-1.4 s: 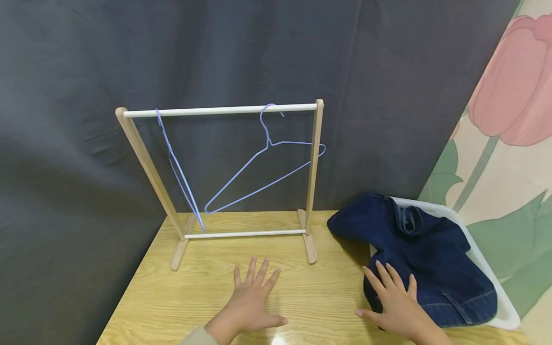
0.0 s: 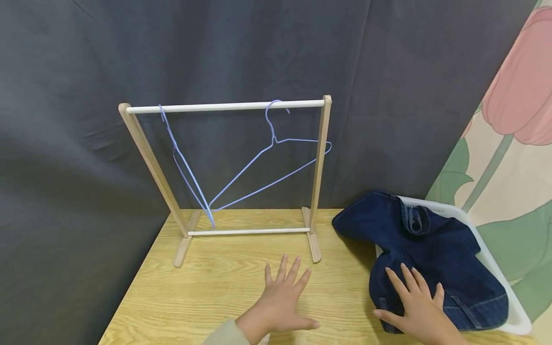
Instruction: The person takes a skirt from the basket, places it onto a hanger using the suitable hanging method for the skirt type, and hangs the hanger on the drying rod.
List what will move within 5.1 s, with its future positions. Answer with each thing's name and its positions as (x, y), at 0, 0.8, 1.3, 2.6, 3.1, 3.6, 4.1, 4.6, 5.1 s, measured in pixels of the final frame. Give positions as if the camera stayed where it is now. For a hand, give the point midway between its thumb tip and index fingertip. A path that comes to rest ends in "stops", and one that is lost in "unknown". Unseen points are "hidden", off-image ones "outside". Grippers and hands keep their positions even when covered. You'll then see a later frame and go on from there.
left hand: (322, 295) (345, 307) unknown
right hand: (387, 291) (406, 289) (420, 289) (450, 298) (459, 294) (467, 297) (473, 297) (477, 291) unknown

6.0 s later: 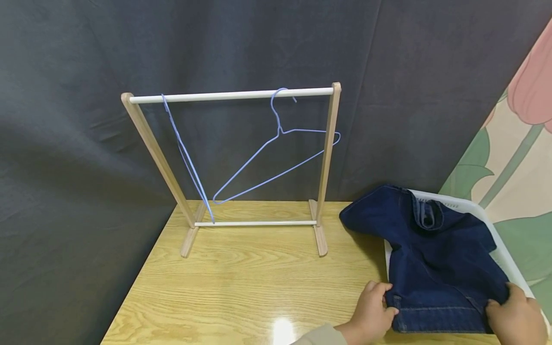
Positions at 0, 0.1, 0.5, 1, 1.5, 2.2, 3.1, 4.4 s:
dark blue denim skirt: (436, 259) (436, 258) (435, 257) (434, 255) (429, 251) (425, 249) (421, 251) (406, 252)
left hand: (402, 297) (403, 298) (400, 295) (399, 287) (398, 277) (390, 267) (378, 257) (352, 258)
right hand: (510, 295) (510, 294) (509, 287) (518, 280) (519, 266) (515, 249) (513, 240) (482, 268)

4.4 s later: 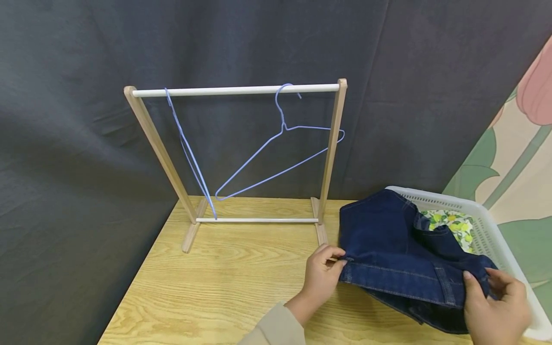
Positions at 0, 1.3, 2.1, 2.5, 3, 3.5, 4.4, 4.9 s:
dark blue denim skirt: (409, 252) (407, 256) (404, 258) (403, 258) (404, 256) (401, 248) (397, 245) (378, 248)
left hand: (354, 257) (342, 268) (338, 269) (338, 268) (341, 261) (338, 248) (317, 224) (296, 221)
right hand: (487, 270) (485, 297) (482, 293) (473, 296) (489, 281) (493, 258) (496, 238) (456, 243)

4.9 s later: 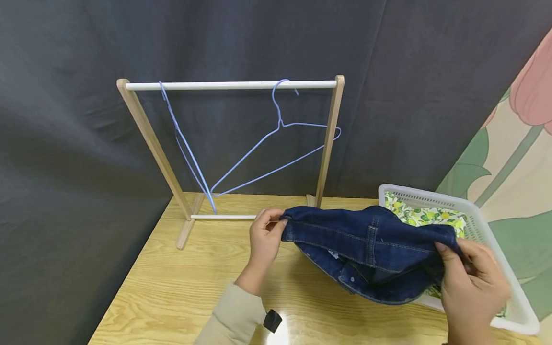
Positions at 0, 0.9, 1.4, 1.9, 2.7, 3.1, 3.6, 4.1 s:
dark blue denim skirt: (373, 244) (364, 259) (359, 259) (357, 259) (358, 261) stops
left hand: (292, 217) (277, 230) (275, 236) (272, 238) (273, 245) (273, 248) (274, 252) (275, 258)
right hand: (450, 239) (382, 281) (360, 296) (352, 306) (352, 314) (355, 314) (380, 308) (434, 309)

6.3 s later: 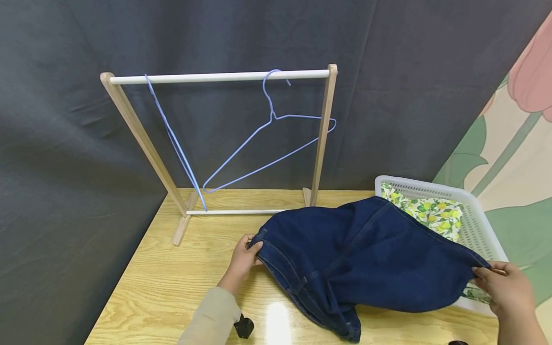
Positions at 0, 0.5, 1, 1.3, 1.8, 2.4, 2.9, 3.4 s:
dark blue denim skirt: (359, 257) (349, 257) (330, 262) (322, 264) (318, 268) stops
left hand: (268, 240) (258, 232) (246, 226) (241, 223) (237, 229) (240, 248) (265, 270) (264, 282)
right hand: (483, 266) (476, 257) (437, 269) (422, 280) (411, 282) (412, 288) (411, 294) (407, 290)

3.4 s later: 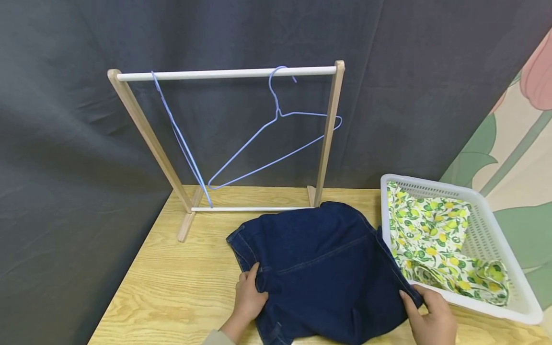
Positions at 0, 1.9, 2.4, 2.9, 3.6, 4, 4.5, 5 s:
dark blue denim skirt: (320, 268) (305, 273) (301, 274) stops
left hand: (268, 279) (238, 271) (229, 263) (233, 254) (223, 238) (206, 211) (195, 178) (198, 169)

